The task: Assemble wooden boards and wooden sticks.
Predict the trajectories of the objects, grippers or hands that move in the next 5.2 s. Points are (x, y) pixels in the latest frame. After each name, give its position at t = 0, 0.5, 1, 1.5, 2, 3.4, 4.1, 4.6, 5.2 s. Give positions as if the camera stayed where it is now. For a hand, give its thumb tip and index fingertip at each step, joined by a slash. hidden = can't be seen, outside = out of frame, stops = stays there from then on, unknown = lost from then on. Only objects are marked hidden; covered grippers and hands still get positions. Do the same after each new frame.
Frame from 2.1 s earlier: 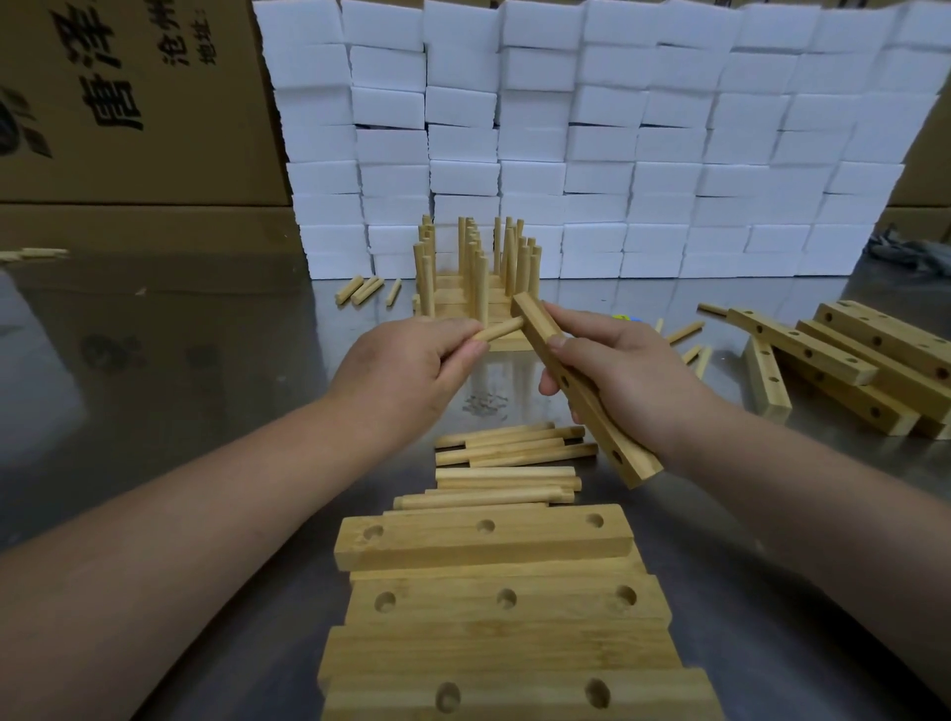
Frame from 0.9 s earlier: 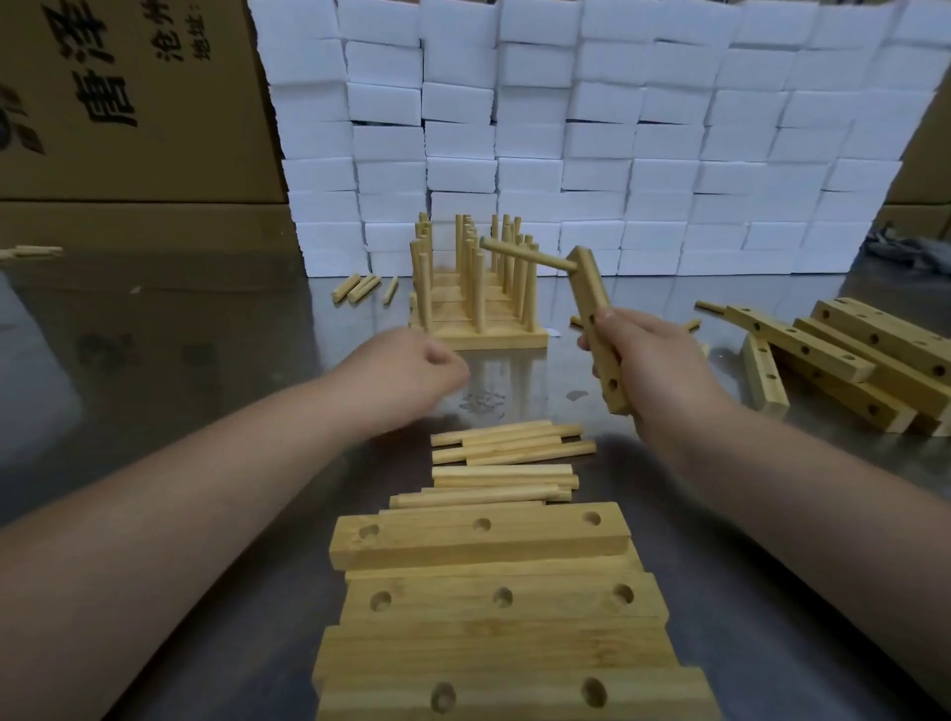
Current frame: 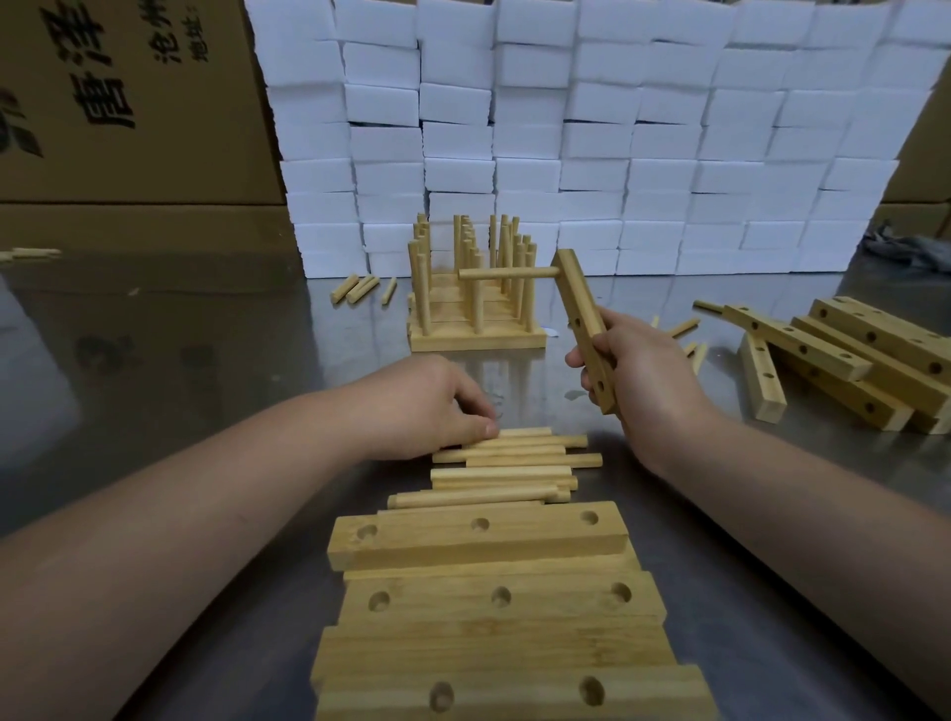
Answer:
wooden board with holes: (587, 330) (570, 329) (566, 325) (553, 313) (552, 303) (591, 310) (590, 294) (592, 292) (594, 284)
round wooden stick: (508, 272) (482, 276) (477, 268) (458, 268) (456, 266) (512, 244) (509, 222) (513, 217) (508, 205)
round wooden stick: (495, 434) (500, 348) (514, 336) (505, 332) (510, 327) (523, 305) (521, 287) stops
round wooden stick: (529, 442) (529, 442) (529, 442) (529, 442) (529, 442) (552, 374) (553, 363) stops
left hand: (502, 423)/(505, 424) (484, 344)/(490, 360) (497, 338)/(521, 318) (496, 330)/(510, 333) (496, 306)/(520, 341) (538, 366)/(557, 366) (547, 354)/(563, 371) (556, 362)/(572, 356) (562, 362)/(573, 352)
right hand: (594, 344)/(572, 309) (578, 327)/(545, 295) (568, 315)/(542, 289) (562, 313)/(533, 272) (562, 310)/(535, 263) (596, 304)/(573, 277) (593, 289)/(575, 252) (593, 287)/(576, 253) (594, 276)/(586, 237)

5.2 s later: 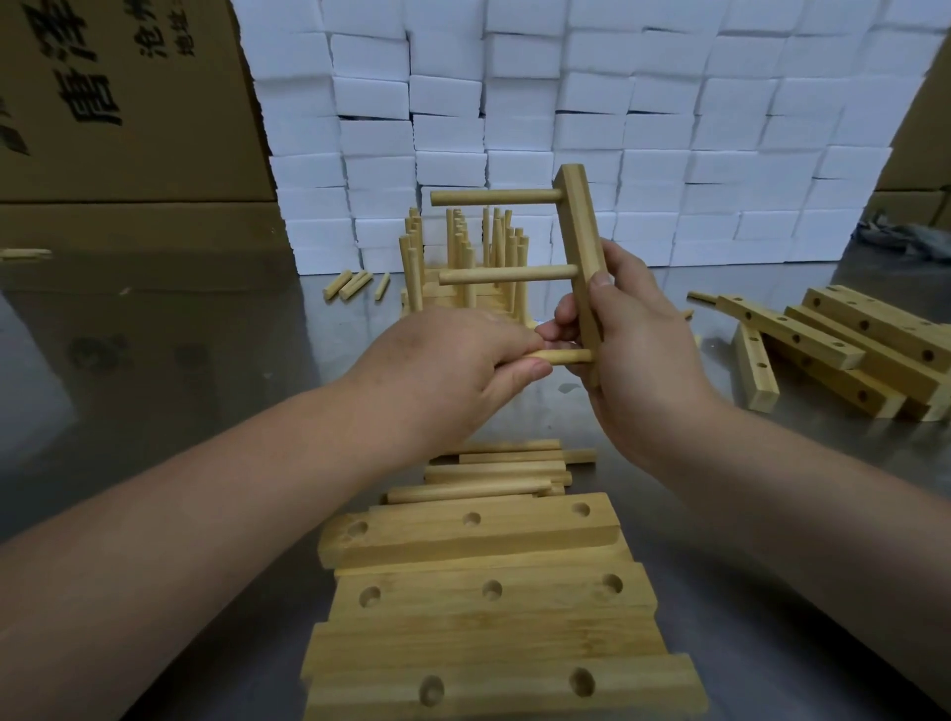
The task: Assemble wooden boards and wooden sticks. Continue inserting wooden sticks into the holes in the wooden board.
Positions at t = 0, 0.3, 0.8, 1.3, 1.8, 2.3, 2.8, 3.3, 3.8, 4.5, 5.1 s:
wooden board with holes: (584, 275) (590, 268) (580, 281) (583, 313) (512, 348) (486, 376) (478, 360) (477, 344) stops
round wooden stick: (496, 196) (500, 187) (500, 198) (539, 216) (410, 320) (411, 334) (412, 311) (415, 296) stops
round wooden stick: (508, 274) (509, 270) (509, 273) (562, 239) (484, 320) (481, 334) (473, 308) (470, 295) stops
round wooden stick: (538, 357) (543, 359) (546, 360) (595, 266) (574, 315) (555, 333) (539, 305) (532, 291) stops
left hand: (553, 354)/(565, 344) (556, 355)/(569, 362) (560, 340)/(551, 377) (472, 299)/(505, 339) (463, 348)/(461, 335) (438, 365)/(425, 367) (432, 352)/(400, 343) (432, 334)/(398, 340) (428, 337)/(399, 351) (450, 350)/(461, 373) (493, 440)/(504, 443)
right hand: (584, 267)/(576, 227) (591, 266)/(583, 223) (585, 273)/(559, 244) (585, 304)/(555, 308) (580, 308)/(526, 348) (584, 322)/(577, 325) (576, 329)/(587, 316) (567, 340)/(562, 328) (585, 337)/(567, 341) (623, 355)/(616, 373) (570, 324)/(554, 340)

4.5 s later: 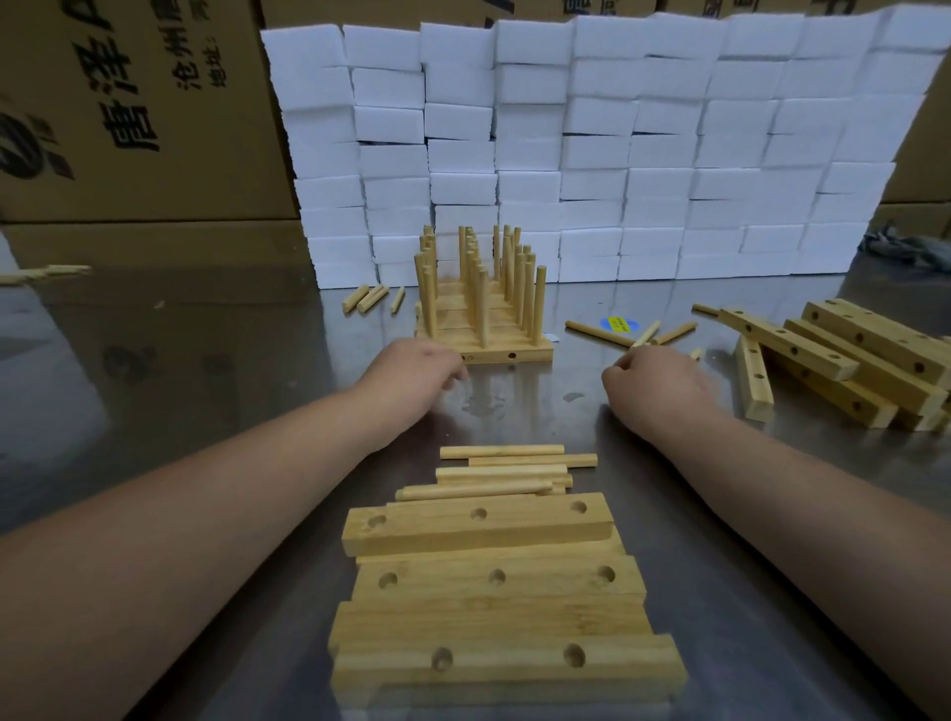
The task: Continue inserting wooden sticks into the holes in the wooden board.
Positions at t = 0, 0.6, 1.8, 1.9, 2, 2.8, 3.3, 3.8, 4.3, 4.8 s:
wooden board with holes: (477, 523) (477, 523) (574, 384) (578, 384) (580, 385) (572, 392) (571, 393) (575, 397) (575, 406) (590, 382)
round wooden stick: (502, 450) (506, 451) (481, 357) (480, 357) (483, 357) (480, 351) (480, 352) (480, 354) (479, 365) (494, 320)
left hand: (461, 361)/(471, 382) (500, 446)/(510, 448) (460, 361)/(477, 365) (463, 360)/(482, 359) (468, 360)/(488, 357) (460, 359)/(478, 343) (462, 361)/(486, 344) (464, 352)/(463, 360) (463, 351)/(476, 382) (444, 316)/(431, 316)
right hand: (625, 366)/(620, 384) (572, 337)/(558, 352) (550, 342)/(535, 374) (544, 348)/(542, 365) (540, 353)/(555, 370) (527, 373)/(503, 327) (530, 372)/(510, 324) (532, 377)/(506, 324) (528, 390)/(504, 335) (549, 354)/(531, 342)

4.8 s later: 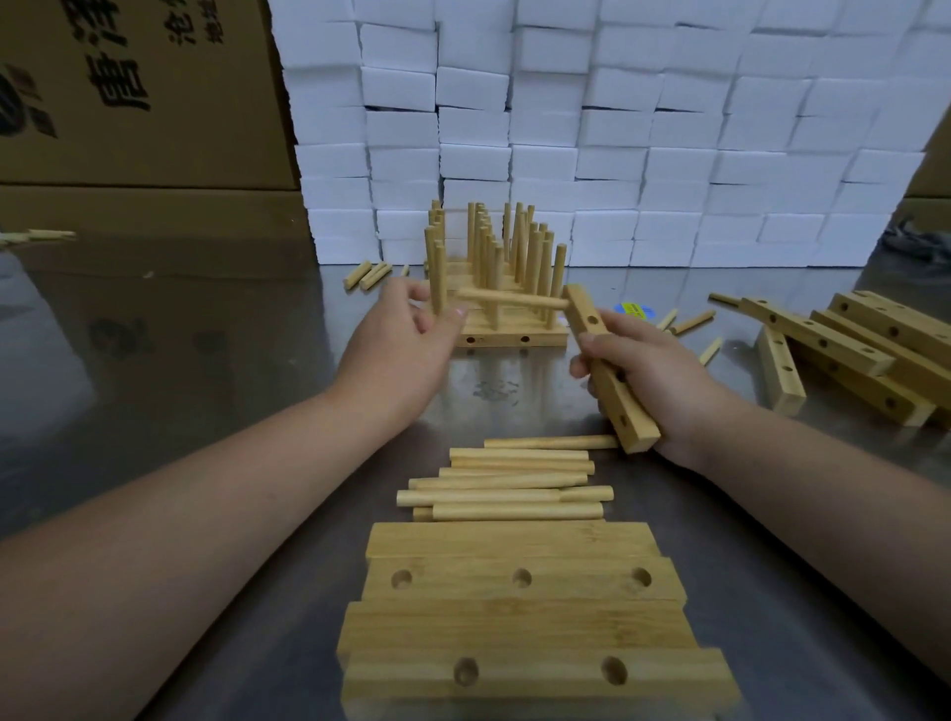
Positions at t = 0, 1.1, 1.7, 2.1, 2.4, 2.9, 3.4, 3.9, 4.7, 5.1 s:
wooden board with holes: (609, 369) (601, 356) (595, 355) (592, 353) (591, 358) (588, 354) (594, 349) (621, 336) (604, 329) (607, 318)
round wooden stick: (511, 299) (508, 290) (503, 289) (498, 287) (494, 288) (488, 291) (497, 282) (546, 261) (520, 259) (520, 244)
round wooden stick: (550, 443) (520, 337) (530, 352) (530, 346) (526, 352) (530, 354) (535, 346) (549, 313) (528, 317) (529, 307)
round wooden stick: (519, 453) (519, 453) (519, 453) (519, 453) (519, 453) (519, 453) (519, 453) (530, 454) (561, 387) (566, 382)
left hand: (459, 293)/(444, 293) (493, 333)/(518, 332) (512, 346)/(529, 338) (510, 338)/(528, 333) (524, 350)/(538, 332) (523, 351)/(524, 369) (534, 325)/(532, 347) (547, 449)/(541, 458) (562, 377)/(574, 397) (567, 378)/(565, 391)
right hand: (571, 338)/(553, 323) (585, 357)/(547, 318) (585, 326)/(556, 298) (585, 319)/(557, 284) (583, 319)/(556, 288) (582, 315)/(551, 275) (586, 311)/(563, 278) (625, 322)/(593, 303) (607, 323)/(575, 294) (600, 308)/(569, 279)

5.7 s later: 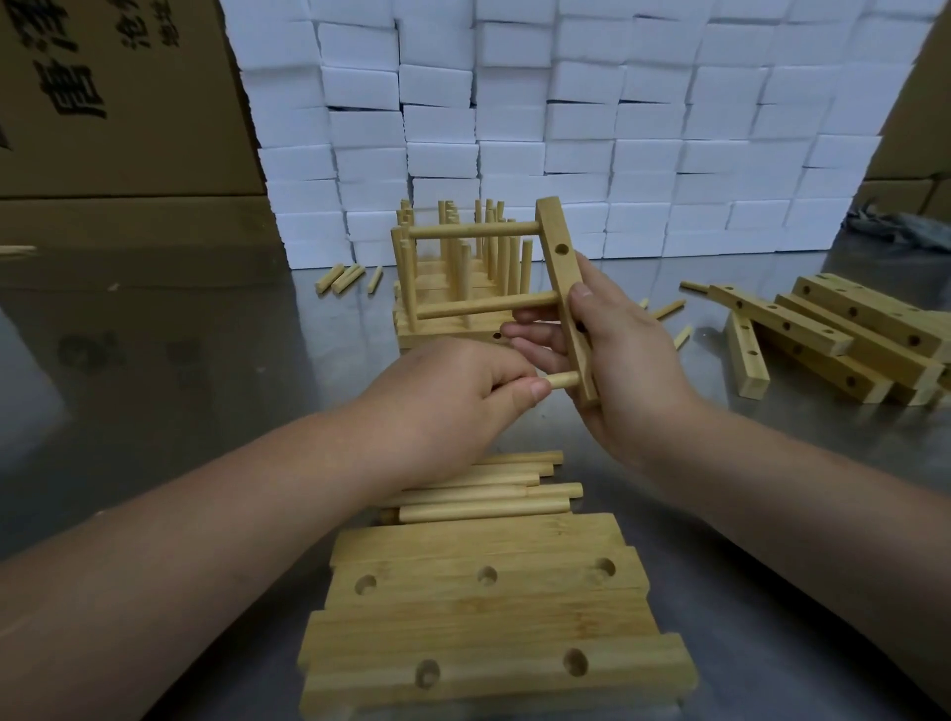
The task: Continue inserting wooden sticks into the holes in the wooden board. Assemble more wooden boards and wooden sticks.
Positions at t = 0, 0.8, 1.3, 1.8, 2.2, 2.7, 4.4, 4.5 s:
wooden board with holes: (568, 302) (564, 310) (504, 363) (493, 358) (480, 369) (480, 362) (471, 347) (471, 347)
round wooden stick: (473, 230) (484, 234) (399, 293) (398, 319) (401, 312) (406, 308) (403, 292) (403, 292)
round wooden stick: (486, 305) (495, 291) (467, 319) (477, 311) (474, 313) (475, 304) (466, 292) (466, 292)
round wooden stick: (538, 384) (527, 361) (559, 349) (560, 301) (545, 311) (542, 304) (531, 291) (531, 291)
left hand: (555, 382)/(536, 423) (544, 323)/(533, 353) (460, 335)/(447, 277) (446, 359)/(430, 353) (434, 356)/(418, 363) (421, 355)/(408, 359) (514, 463)/(511, 458) (515, 457)/(508, 453)
right hand: (558, 286)/(539, 245) (554, 310)/(540, 305) (522, 347)/(496, 358) (574, 303)/(550, 327) (567, 330)/(565, 334) (538, 341)/(545, 318) (502, 374)/(499, 358) (496, 362)/(491, 341)

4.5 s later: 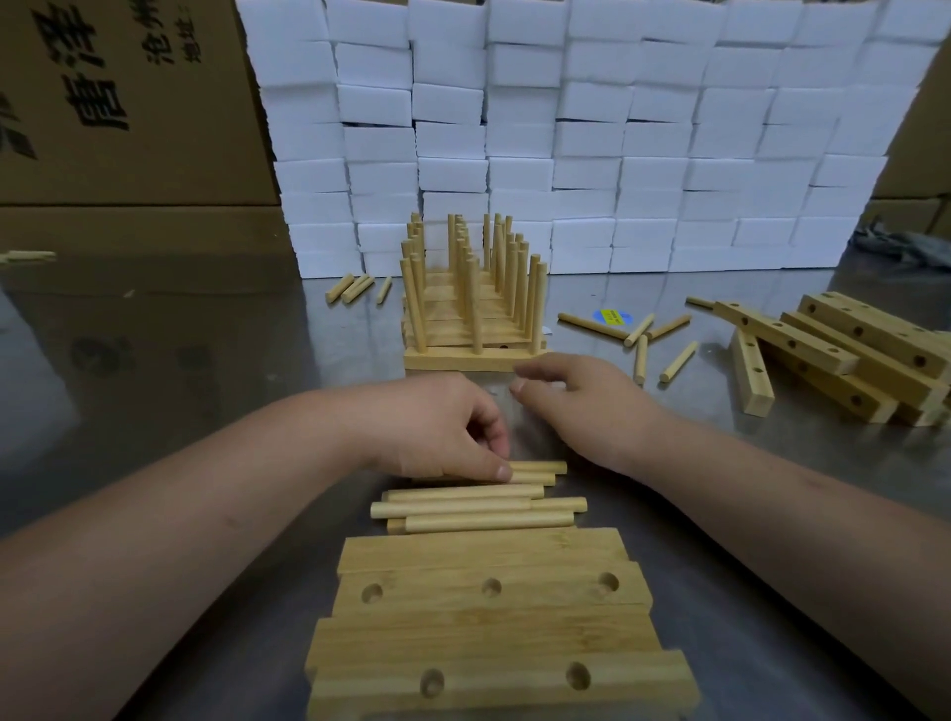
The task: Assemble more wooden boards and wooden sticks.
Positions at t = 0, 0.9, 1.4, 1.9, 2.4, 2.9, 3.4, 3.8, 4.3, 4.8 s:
wooden board with holes: (483, 549) (483, 549) (441, 516) (394, 479) (581, 355) (584, 382) (579, 402) stops
wooden board with holes: (492, 589) (492, 589) (438, 545) (391, 508) (489, 500) stops
wooden board with holes: (484, 633) (484, 633) (425, 580) (376, 535) (482, 522) stops
wooden board with holes: (505, 684) hidden hidden (488, 561) (484, 548) stops
round wooden stick: (502, 468) (503, 441) (503, 441) (498, 410) (497, 403) (497, 391) (486, 363) (484, 363) (481, 347) (483, 345)
round wooden stick: (484, 480) (484, 480) (484, 480) (484, 480) (484, 480) (484, 480) (471, 426) (462, 426) (451, 408) (503, 410)
round wooden stick: (453, 507) (453, 507) (454, 486) (455, 467) (455, 449) stops
round wooden stick: (489, 520) hidden hidden hidden (487, 458) stops
left hand: (520, 470)/(513, 466) (530, 455)/(527, 464) (526, 449)/(522, 464) (515, 415)/(523, 427) (510, 404)/(519, 421) (508, 387)/(517, 411) (489, 366)/(501, 375) (483, 366)/(495, 379) (474, 342)/(481, 368) (480, 337)/(484, 358)

